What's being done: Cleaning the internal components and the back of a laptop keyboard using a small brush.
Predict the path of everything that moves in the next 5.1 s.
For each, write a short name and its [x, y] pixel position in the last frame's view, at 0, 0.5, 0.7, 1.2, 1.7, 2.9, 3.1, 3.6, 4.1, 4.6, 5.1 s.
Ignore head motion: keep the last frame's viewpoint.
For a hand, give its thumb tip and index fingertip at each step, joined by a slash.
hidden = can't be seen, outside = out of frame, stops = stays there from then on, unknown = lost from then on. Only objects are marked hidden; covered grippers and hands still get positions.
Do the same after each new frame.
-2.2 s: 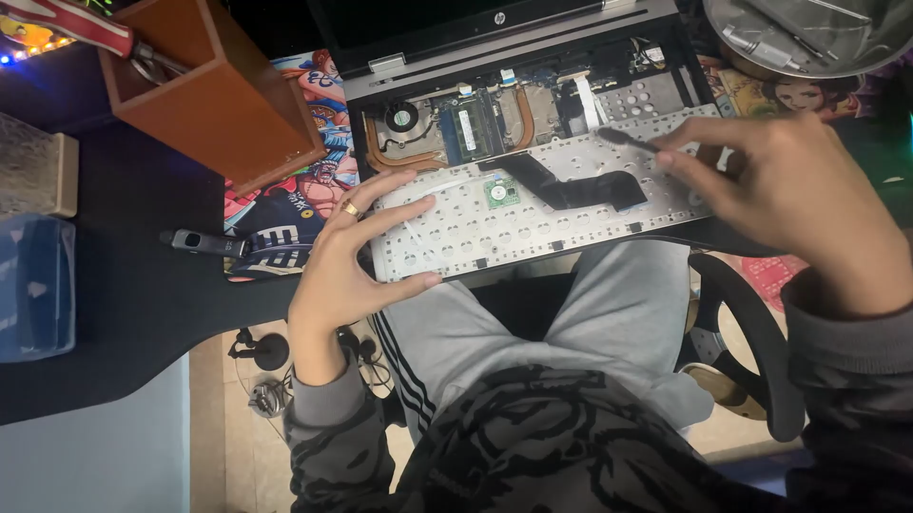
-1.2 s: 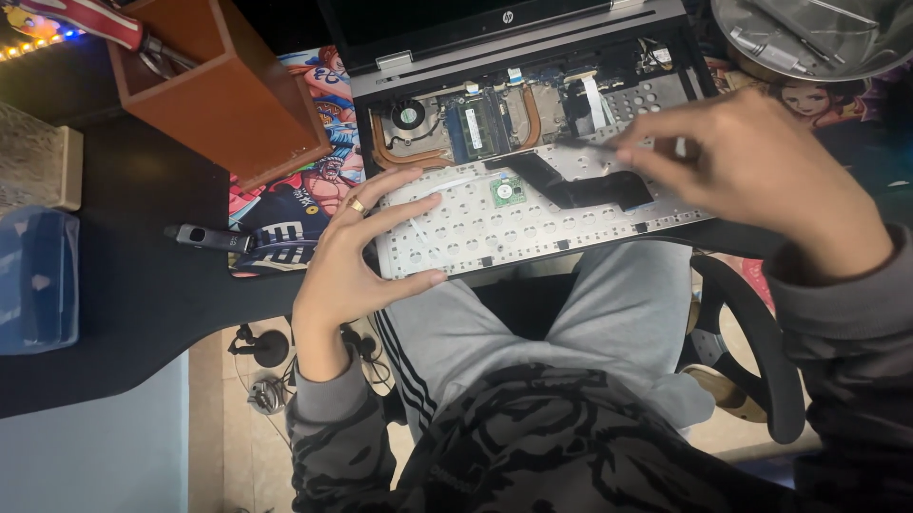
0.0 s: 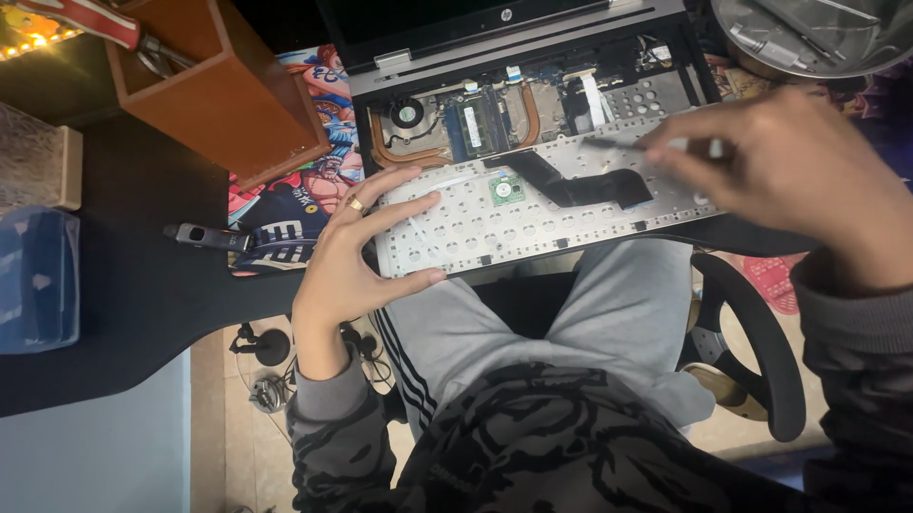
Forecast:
small black brush: [628, 145] [659, 138] [665, 145] [667, 156] [665, 157] [661, 201] [659, 190] [640, 193] [647, 196] [615, 189] [574, 185]
left hand: [443, 272]/[436, 198] [441, 271]/[436, 199] [443, 272]/[437, 199] [496, 275]/[466, 195] [617, 248]/[615, 207] [564, 235]/[615, 214] [565, 236]/[615, 216] [577, 237]/[615, 213] [580, 231]/[614, 214] stops
right hand: [658, 159]/[651, 160] [685, 156]/[681, 151] [690, 167]/[683, 159] [690, 182]/[690, 171] [689, 184]/[694, 180] [693, 219]/[683, 204] [692, 211]/[686, 201] [672, 218]/[673, 209] [680, 221]/[683, 212] [645, 216]/[654, 208] [596, 206]/[594, 203]

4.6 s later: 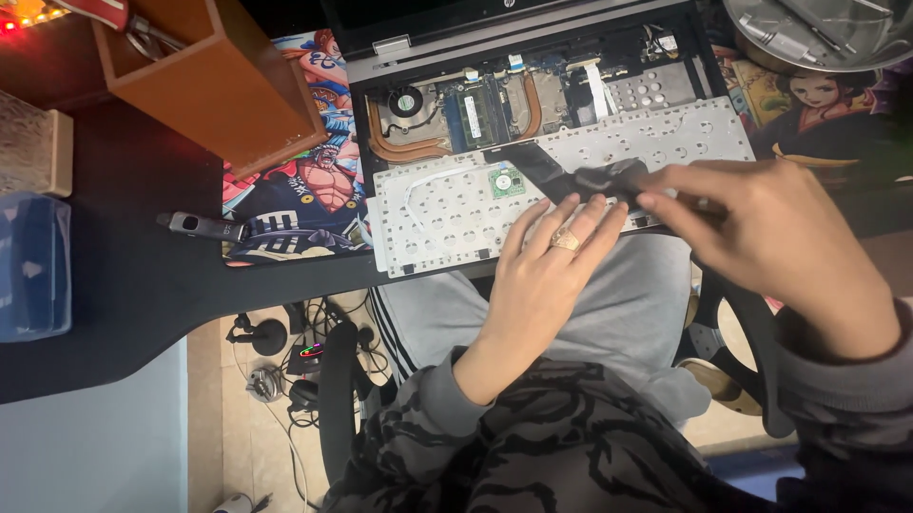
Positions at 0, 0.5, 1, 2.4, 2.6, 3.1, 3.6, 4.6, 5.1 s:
small black brush: [618, 184] [577, 179] [557, 158] [581, 180] [584, 184] [598, 185] [710, 157] [626, 201] [588, 168]
black keyboard ribbon cable: [566, 182] [566, 182] [566, 182] [566, 182] [566, 182] [566, 182] [571, 177] [530, 115] [507, 111]
left hand: [588, 225]/[618, 212] [585, 226]/[615, 213] [582, 226]/[617, 209] [576, 229]/[616, 211] [579, 226]/[614, 210] [586, 225]/[616, 211] [637, 234]/[614, 195] [493, 99]/[490, 105] [476, 94]/[478, 100]
right hand: [647, 212]/[658, 204] [599, 201]/[596, 197] [583, 170]/[571, 161] [613, 192]/[601, 186] [617, 203]/[602, 186] [631, 203]/[621, 194] [738, 179]/[737, 172] [652, 234]/[648, 214] [614, 198]/[608, 177]

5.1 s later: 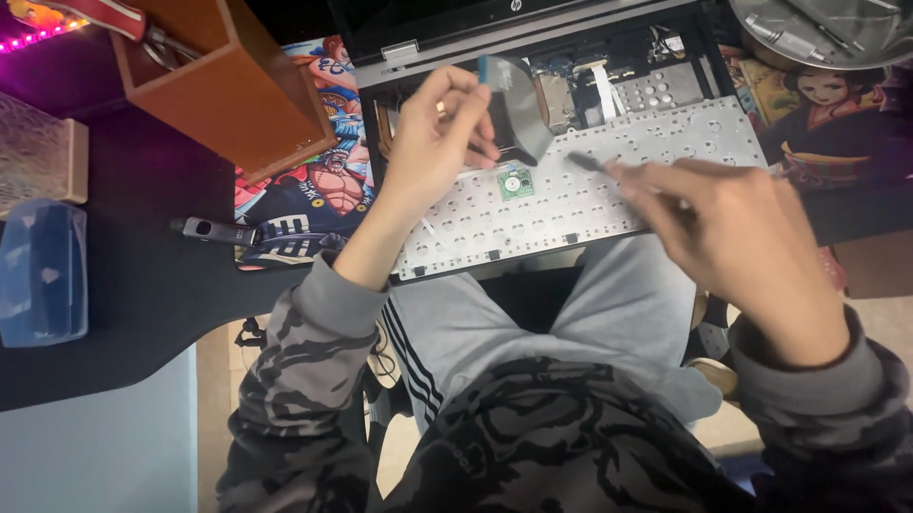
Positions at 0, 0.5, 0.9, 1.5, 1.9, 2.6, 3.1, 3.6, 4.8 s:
small black brush: [599, 167] [576, 154] [596, 141] [612, 178] [615, 197] [638, 223] [676, 213] [670, 201] [653, 152]
right hand: [625, 196]/[619, 175] [599, 185]/[595, 170] [619, 175]/[616, 146] [633, 217]/[621, 201] [644, 227]/[632, 210] [667, 265]/[659, 252] [703, 251]/[699, 240] [696, 240]/[691, 214] [675, 179]/[667, 160]

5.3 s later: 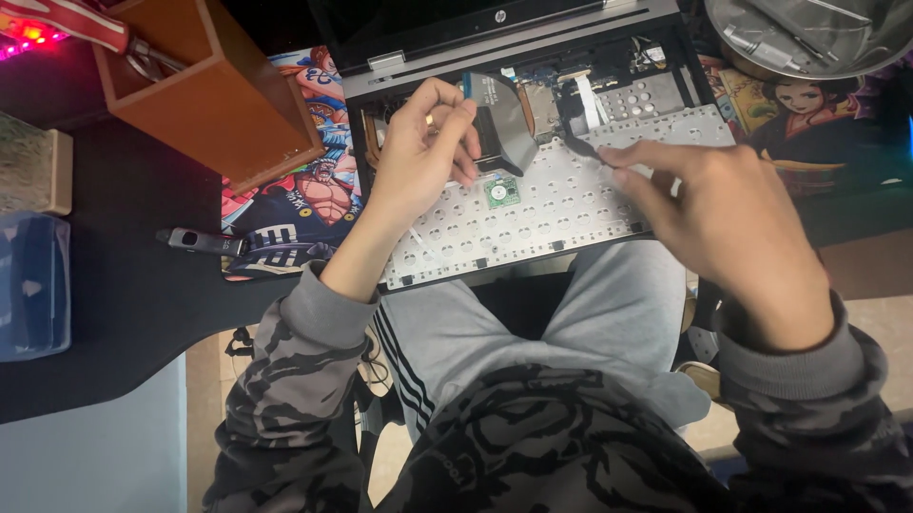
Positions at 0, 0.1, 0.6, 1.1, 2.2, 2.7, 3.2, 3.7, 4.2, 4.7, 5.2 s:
small black brush: [595, 154] [600, 146] [602, 176] [612, 186] [630, 176] [627, 177] [613, 178] [638, 172] [634, 146] [603, 153] [567, 151]
right hand: [616, 182]/[609, 162] [622, 172]/[619, 148] [620, 209]/[620, 177] [633, 221]/[627, 194] [658, 196]/[645, 210] [654, 207]/[641, 186] [634, 203]/[632, 186] [665, 200]/[656, 174] [657, 175]/[653, 152] [630, 181]/[621, 155] [592, 179]/[581, 156]

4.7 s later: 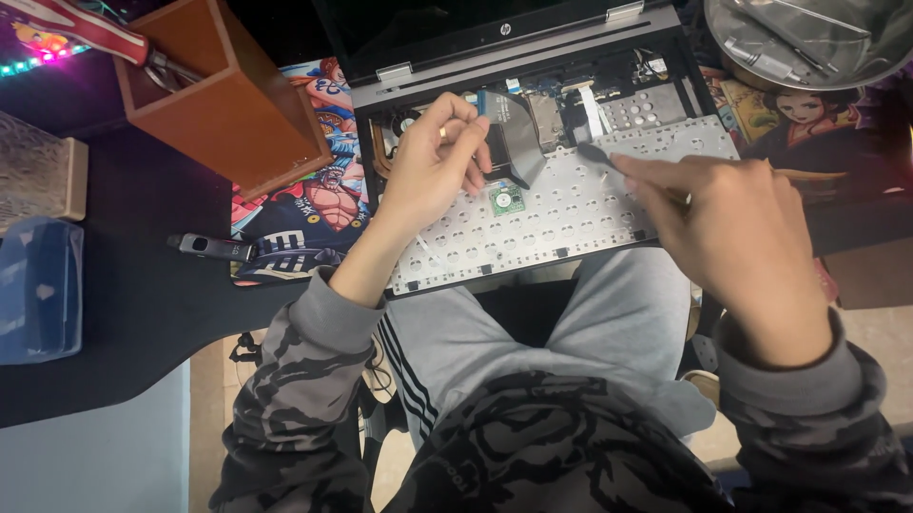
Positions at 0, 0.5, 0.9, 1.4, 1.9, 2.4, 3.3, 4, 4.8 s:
small black brush: [606, 161] [571, 159] [582, 172] [609, 193] [617, 190] [619, 182] [626, 212] [631, 248] [675, 232]
right hand: [633, 189]/[624, 164] [596, 187]/[585, 164] [605, 202]/[599, 180] [635, 226]/[621, 194] [638, 213]/[644, 208] [641, 214]/[635, 190] [651, 240]/[647, 220] [663, 280]/[649, 249] [702, 270]/[699, 238]

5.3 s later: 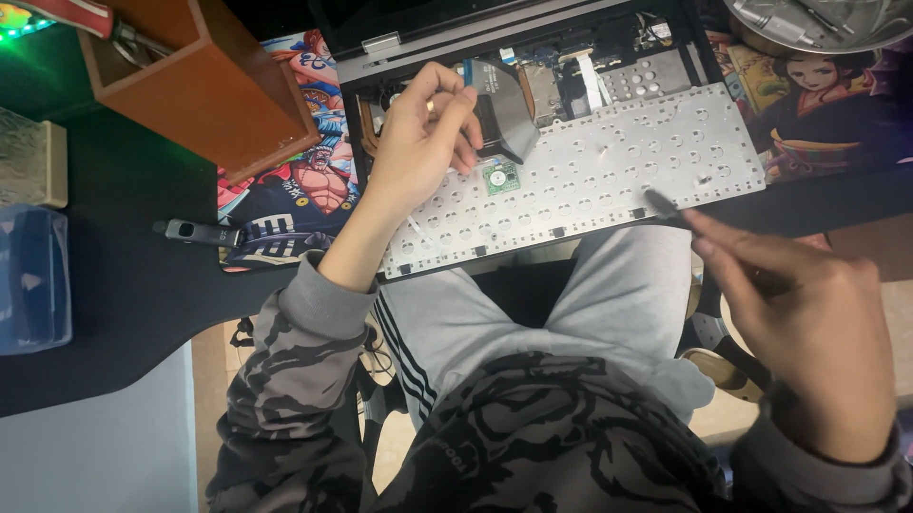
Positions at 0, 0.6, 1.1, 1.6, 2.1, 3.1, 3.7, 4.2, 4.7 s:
small black brush: [676, 214] [696, 202] [754, 205] [751, 181] [732, 150] [692, 117] [653, 124] [646, 161] [613, 176]
right hand: [705, 249]/[698, 220] [721, 239]/[716, 202] [788, 237]/[776, 209] [777, 207]/[776, 178] [762, 175]/[759, 147] [720, 137]/[718, 118] [689, 147]/[676, 140] [677, 193]/[667, 165] [642, 207]/[634, 179]

